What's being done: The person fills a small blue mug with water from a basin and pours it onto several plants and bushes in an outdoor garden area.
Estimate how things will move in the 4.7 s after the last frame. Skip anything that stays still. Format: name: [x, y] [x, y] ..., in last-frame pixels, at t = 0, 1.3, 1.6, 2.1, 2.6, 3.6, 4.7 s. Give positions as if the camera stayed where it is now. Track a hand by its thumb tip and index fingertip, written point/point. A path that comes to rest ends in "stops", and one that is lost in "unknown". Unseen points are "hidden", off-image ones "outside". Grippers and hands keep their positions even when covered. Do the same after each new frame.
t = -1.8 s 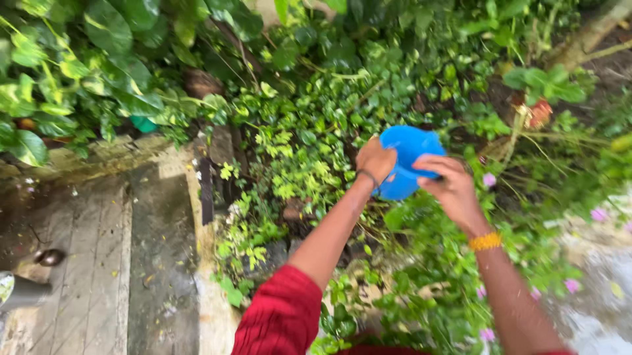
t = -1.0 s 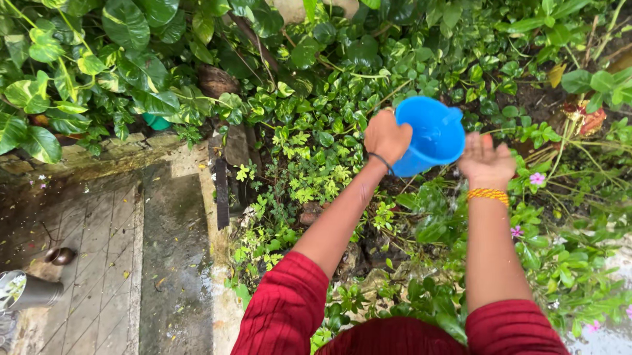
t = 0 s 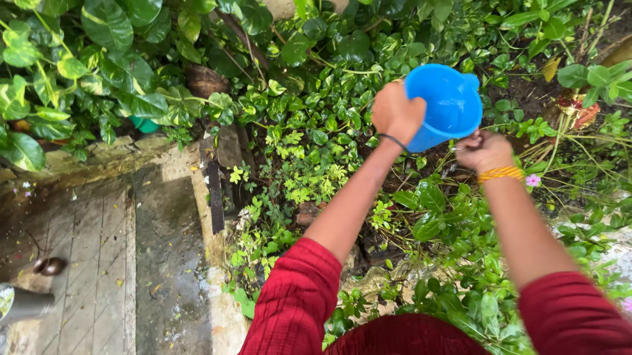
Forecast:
small blue plastic mug: [441, 106] [381, 32] [373, 36] [451, 35] [463, 43] [516, 100] [449, 121]
left hand: [414, 101]/[412, 94] [338, 8]/[345, 21] [336, 3]/[342, 20] [432, 8]/[420, 3] [426, 21]/[428, 34] [498, 85]/[490, 74] [415, 99]/[420, 107]
right hand: [493, 112]/[491, 111] [443, 23]/[437, 26] outside/[488, 2] [483, 64]/[478, 62] [605, 0]/[593, 7] [567, 105]/[554, 107] [557, 91]/[544, 91]

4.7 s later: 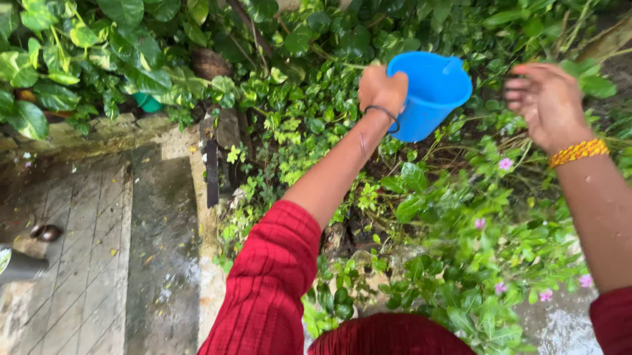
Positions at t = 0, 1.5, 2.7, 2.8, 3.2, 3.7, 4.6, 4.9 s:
small blue plastic mug: [427, 95] [431, 160] [425, 175] [421, 176] [423, 150] [463, 183] [470, 143] [456, 162]
left hand: [397, 74]/[402, 82] [424, 152]/[424, 155] [427, 167]/[431, 171] [430, 168]/[433, 173] [441, 162]/[445, 166] [415, 126]/[422, 128] [390, 128]/[397, 129] [369, 142]/[374, 142]
right hand: [519, 72]/[510, 73] [420, 178]/[444, 172] [418, 172]/[451, 177] [415, 163]/[449, 172] [420, 150]/[454, 159] [448, 198]/[480, 190] [461, 168]/[491, 158] [442, 182]/[470, 170]

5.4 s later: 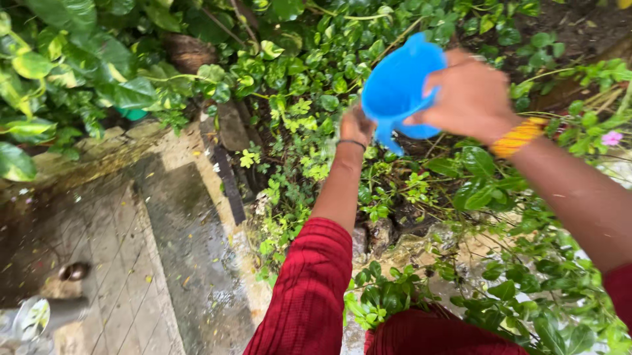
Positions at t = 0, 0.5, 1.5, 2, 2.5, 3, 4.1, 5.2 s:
small blue plastic mug: [406, 91] [547, 169] [602, 183] [504, 136] outside outside outside hidden
left hand: [360, 102]/[365, 101] [375, 119]/[377, 113] [443, 132]/[446, 133] [425, 112]/[434, 104] [473, 131]/[478, 122] outside outside unknown
right hand: [414, 127]/[436, 98] [537, 187]/[559, 160] [568, 198]/[614, 176] [501, 172]/[543, 147] outside outside outside unknown

